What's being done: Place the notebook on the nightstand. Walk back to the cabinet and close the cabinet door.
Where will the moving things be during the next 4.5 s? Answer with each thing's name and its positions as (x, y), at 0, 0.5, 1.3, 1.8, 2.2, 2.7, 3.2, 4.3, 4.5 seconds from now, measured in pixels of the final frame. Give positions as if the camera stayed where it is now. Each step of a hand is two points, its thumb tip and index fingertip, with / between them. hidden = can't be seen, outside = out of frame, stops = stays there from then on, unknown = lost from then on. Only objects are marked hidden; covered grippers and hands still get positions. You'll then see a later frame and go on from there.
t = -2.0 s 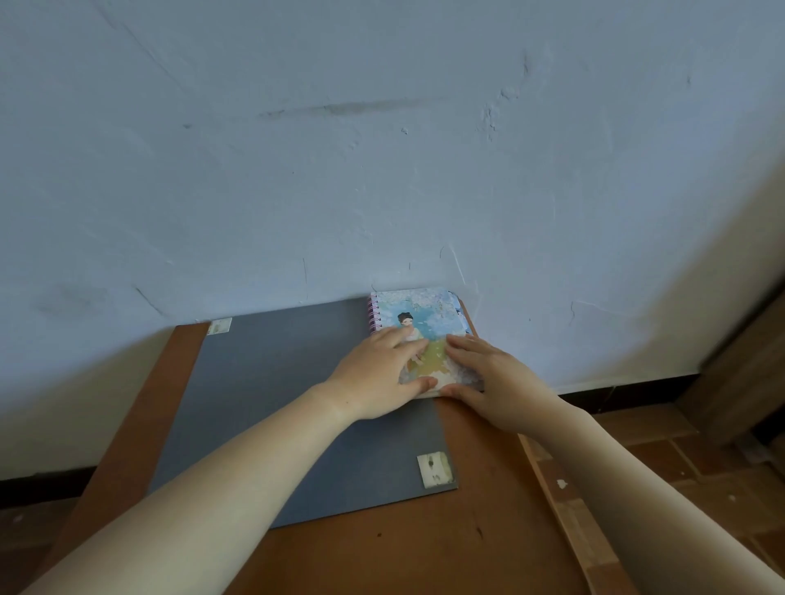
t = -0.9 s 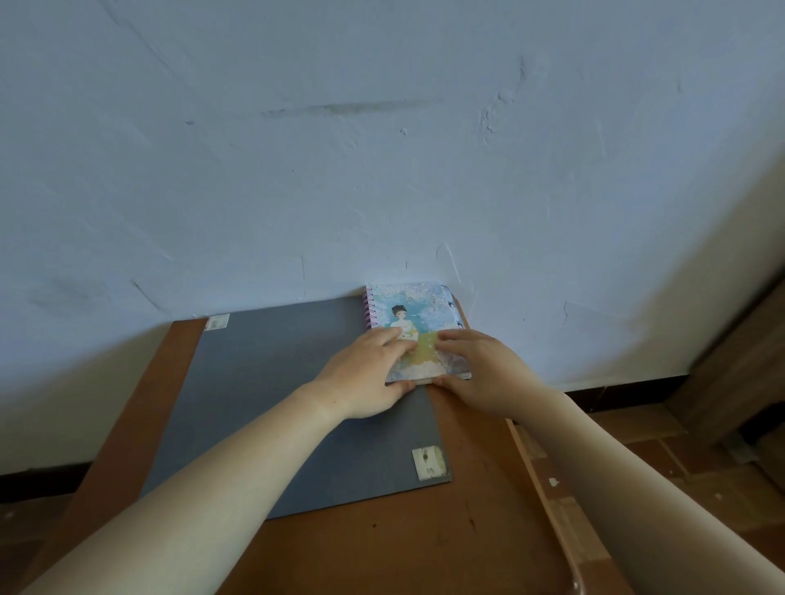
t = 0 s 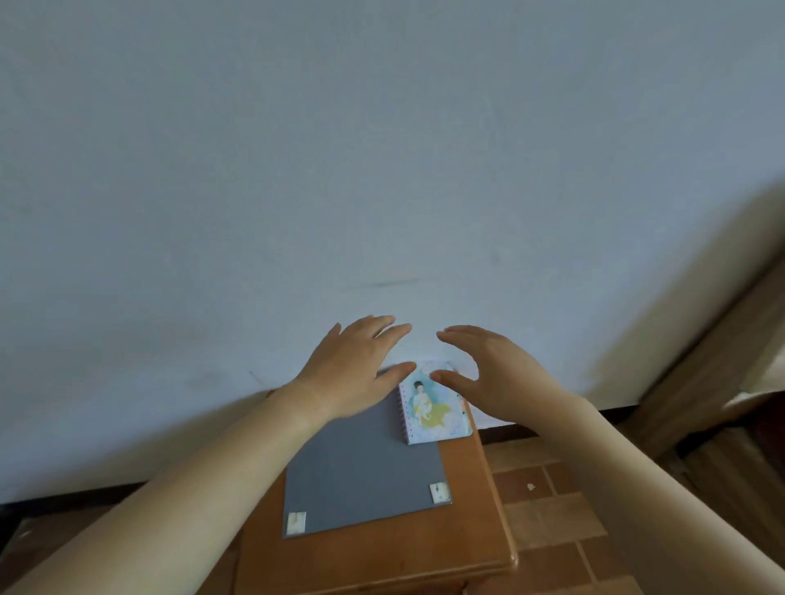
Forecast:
left hand: (412, 360)/(409, 318) outside unknown
right hand: (431, 369)/(435, 325) outside unknown

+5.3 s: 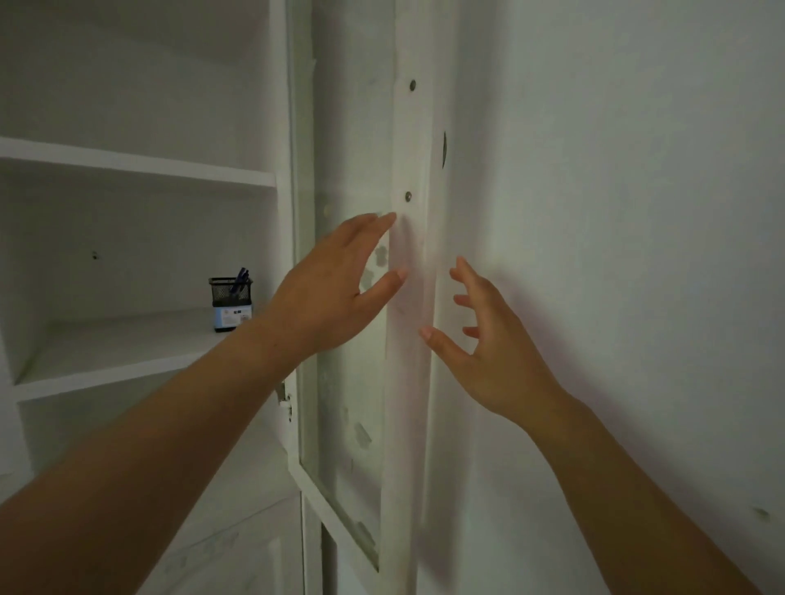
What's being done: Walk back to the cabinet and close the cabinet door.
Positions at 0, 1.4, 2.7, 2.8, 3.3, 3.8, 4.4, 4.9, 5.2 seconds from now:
white glass-paned cabinet door: (353, 227) (351, 207) (162, 201) (145, 196) (70, 199) (63, 190) (115, 193) (147, 197) (152, 198)
left hand: (406, 266)/(394, 207) (436, 245)/(407, 158) (214, 240)/(205, 146) (188, 238)/(180, 146) (26, 235)/(4, 144) outside outside (18, 321)/outside (55, 347)/(21, 261)
right hand: (419, 323)/(457, 251) (406, 335)/(436, 264) (193, 369)/(222, 282) (168, 371)/(193, 283) (23, 383)/(61, 301) outside/(2, 280) (5, 351)/(9, 272) (97, 351)/(91, 273) (109, 359)/(106, 283)

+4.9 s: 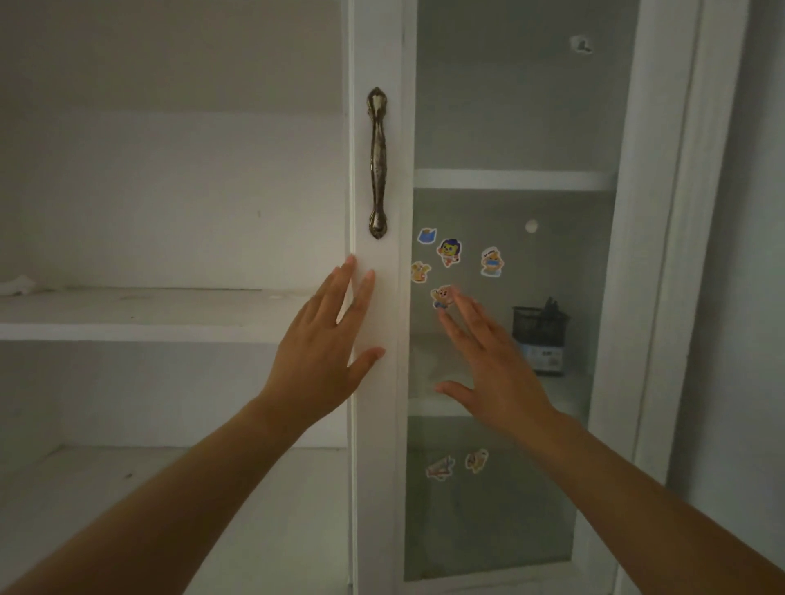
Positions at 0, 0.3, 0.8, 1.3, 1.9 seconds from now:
left hand: (388, 350)/(368, 270) (404, 376)/(393, 287) (400, 391)/(389, 289) (402, 388)/(388, 286) (404, 378)/(391, 284)
right hand: (434, 387)/(441, 302) (440, 397)/(449, 314) stops

